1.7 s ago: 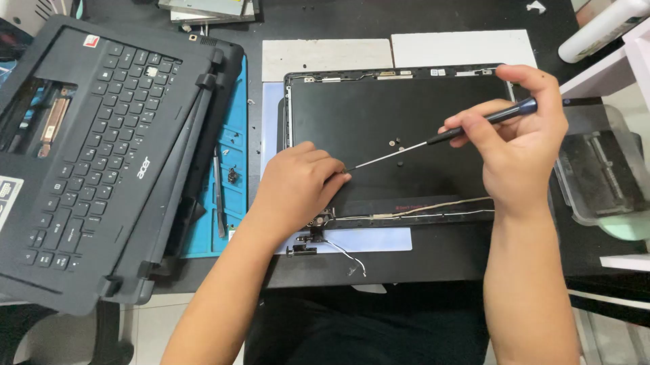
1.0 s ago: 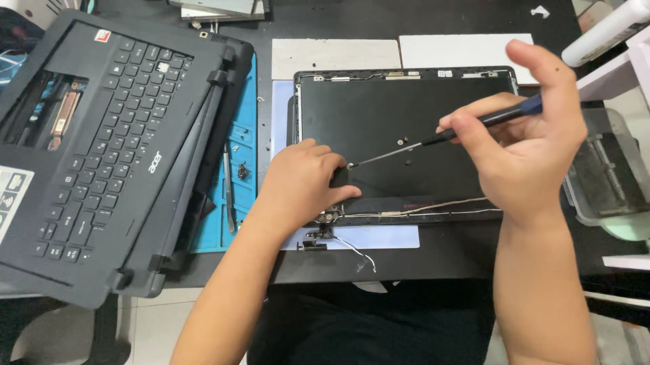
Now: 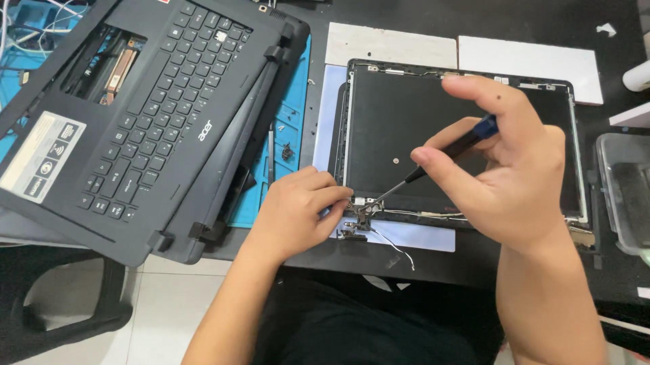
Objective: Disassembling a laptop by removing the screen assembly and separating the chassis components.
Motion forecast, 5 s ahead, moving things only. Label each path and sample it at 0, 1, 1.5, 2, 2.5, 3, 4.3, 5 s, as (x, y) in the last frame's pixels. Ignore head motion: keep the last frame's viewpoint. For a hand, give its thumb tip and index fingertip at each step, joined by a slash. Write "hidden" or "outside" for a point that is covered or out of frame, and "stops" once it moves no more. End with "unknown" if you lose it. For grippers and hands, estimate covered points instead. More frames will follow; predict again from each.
blue and black screwdriver: (419, 172) (427, 152) (409, 179) (395, 199) (416, 174) (396, 193) (504, 170) (510, 175)
small silver screw: (396, 160) (396, 160) (396, 160) (396, 160) (396, 160) (396, 160) (396, 160) (403, 176)
left hand: (343, 204)/(348, 196) (398, 181)/(404, 159) (388, 202)/(395, 185) (387, 210)/(408, 201) (388, 222)/(400, 183) (376, 219)/(395, 186) (374, 178)/(382, 154) (396, 189)/(401, 167)
right hand: (419, 144)/(453, 80) (413, 166)/(438, 114) (398, 175)/(418, 135) (401, 186)/(413, 157) (401, 171)/(428, 138) (394, 197)/(394, 170) (576, 168)/(584, 171) (598, 164)/(583, 166)

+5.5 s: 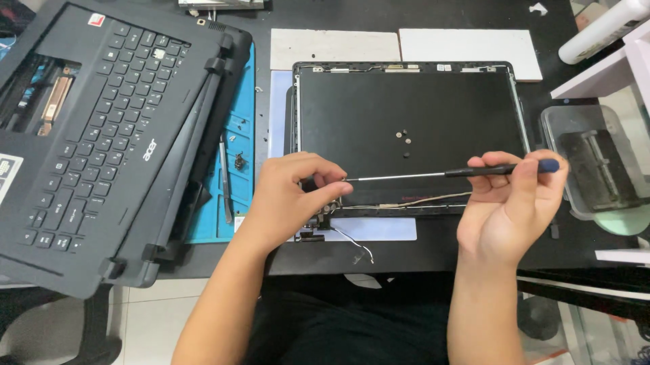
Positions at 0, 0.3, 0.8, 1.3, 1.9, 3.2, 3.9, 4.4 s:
right hand: (533, 162)/(528, 164) (550, 170)/(542, 170) (552, 175)/(543, 178) (550, 171)/(543, 172) (547, 170)/(547, 171) (527, 172)/(552, 163) (507, 178)/(534, 166) (534, 180)/(560, 162)

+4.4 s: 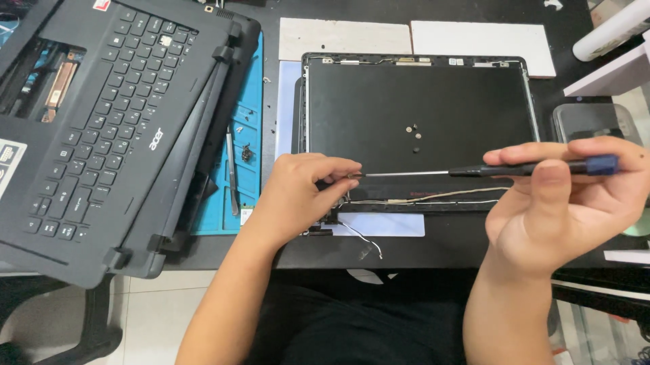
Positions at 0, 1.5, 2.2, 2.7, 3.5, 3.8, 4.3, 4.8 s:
blue and black screwdriver: (475, 171) (466, 166) (334, 168) (338, 166) (449, 128) (449, 128) (448, 132) (424, 145)
small silver screw: (362, 175) (349, 176) (289, 200) (293, 199) (340, 177) (338, 176) stops
left hand: (355, 182)/(357, 166) (306, 179)/(336, 119) (289, 134)/(295, 122) (288, 135)/(298, 124) (336, 186)/(342, 172) (339, 185)/(341, 176) (336, 185)/(335, 175) (333, 186)/(334, 175)
right hand: (550, 174)/(576, 156) (540, 162)/(564, 143) (345, 143)/(367, 115) (349, 137)/(371, 116) (518, 102)/(526, 89) (519, 102)/(526, 91) (515, 106)/(524, 93) (477, 118)/(500, 111)

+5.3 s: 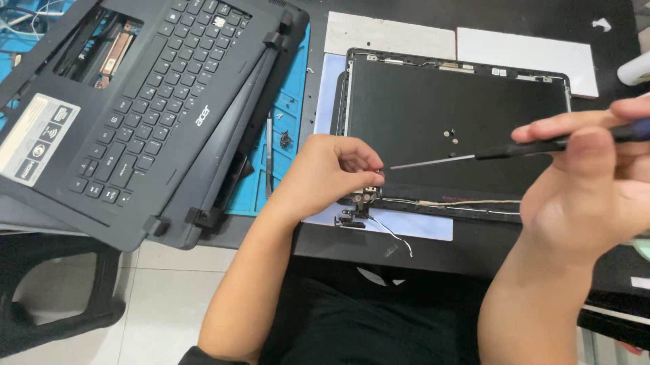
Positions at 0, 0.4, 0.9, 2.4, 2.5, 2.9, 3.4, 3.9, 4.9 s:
blue and black screwdriver: (503, 153) (527, 155) (528, 157) (432, 156) (421, 152) (427, 144) (425, 144) (424, 143) (419, 145)
small silver screw: (381, 170) (376, 165) (376, 167) (361, 187) (347, 188) (344, 188) (345, 190) (346, 189) (341, 197)
left hand: (379, 179)/(377, 171) (375, 173)/(374, 162) (375, 176)/(371, 164) (339, 129)/(347, 110) (345, 131)/(354, 120) (354, 135)/(364, 131) (354, 137)/(364, 132) (359, 148)/(368, 137) (329, 210)/(343, 187)
right hand: (564, 139)/(590, 123) (618, 155)/(637, 142) (521, 180)/(533, 173) (487, 115)/(509, 108) (466, 111)/(486, 107) (476, 99)/(492, 98) (471, 99)/(485, 98) (470, 99)/(482, 97) (459, 100)/(463, 72)

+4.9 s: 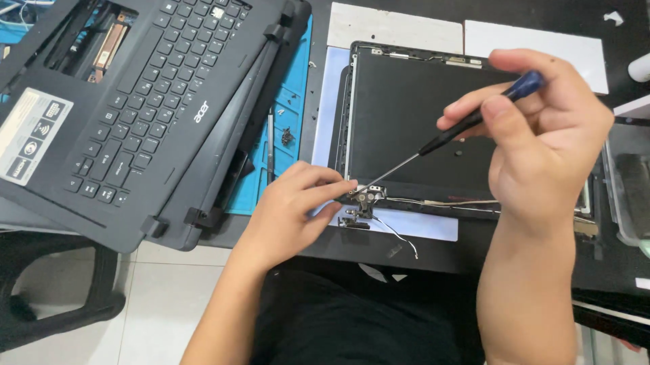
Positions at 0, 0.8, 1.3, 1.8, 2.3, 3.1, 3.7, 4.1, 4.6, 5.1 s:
blue and black screwdriver: (439, 141) (449, 137) (468, 133) (464, 132) (440, 140) (433, 150) (416, 177) (414, 178) (410, 170) (411, 132)
left hand: (339, 205)/(355, 182) (353, 200)/(350, 193) (348, 200)/(345, 195) (349, 196)/(342, 190) (349, 197)/(350, 190) (351, 199)/(353, 189) (346, 197)/(351, 189) (345, 196)/(349, 190) (346, 199)/(349, 191) (395, 163)/(392, 141)
right hand: (485, 95)/(491, 65) (514, 87)/(514, 65) (535, 89)/(536, 66) (528, 87)/(530, 65) (491, 91)/(495, 71) (477, 112)/(489, 82) (439, 161)/(468, 126) (436, 165)/(452, 121) (407, 179)/(408, 142) (412, 124)/(418, 79)

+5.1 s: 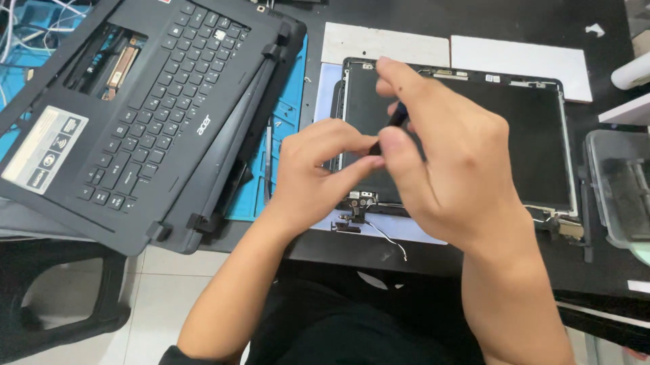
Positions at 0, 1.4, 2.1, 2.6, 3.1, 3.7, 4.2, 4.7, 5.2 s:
blue and black screwdriver: (384, 139) (386, 159) (473, 152) (559, 173) (539, 172) (496, 198) (490, 200) (483, 204) (481, 203)
small silver screw: (444, 143) (444, 143) (444, 143) (444, 143) (445, 145) (385, 185) (372, 175) stops
left hand: (374, 168)/(371, 148) (370, 188)/(361, 167) (355, 184)/(361, 143) (366, 196)/(368, 162) (363, 187)/(364, 157) (373, 201)/(391, 171) (370, 183)/(369, 174) (364, 174)/(362, 171) (367, 177)/(359, 175)
right hand: (380, 131)/(381, 91) (364, 148)/(396, 117) (462, 151)/(482, 128) (618, 183)/(631, 183) (592, 177)/(607, 182) (563, 192)/(558, 196) (559, 205)/(557, 207) (546, 211)/(551, 215) (540, 210)/(547, 214)

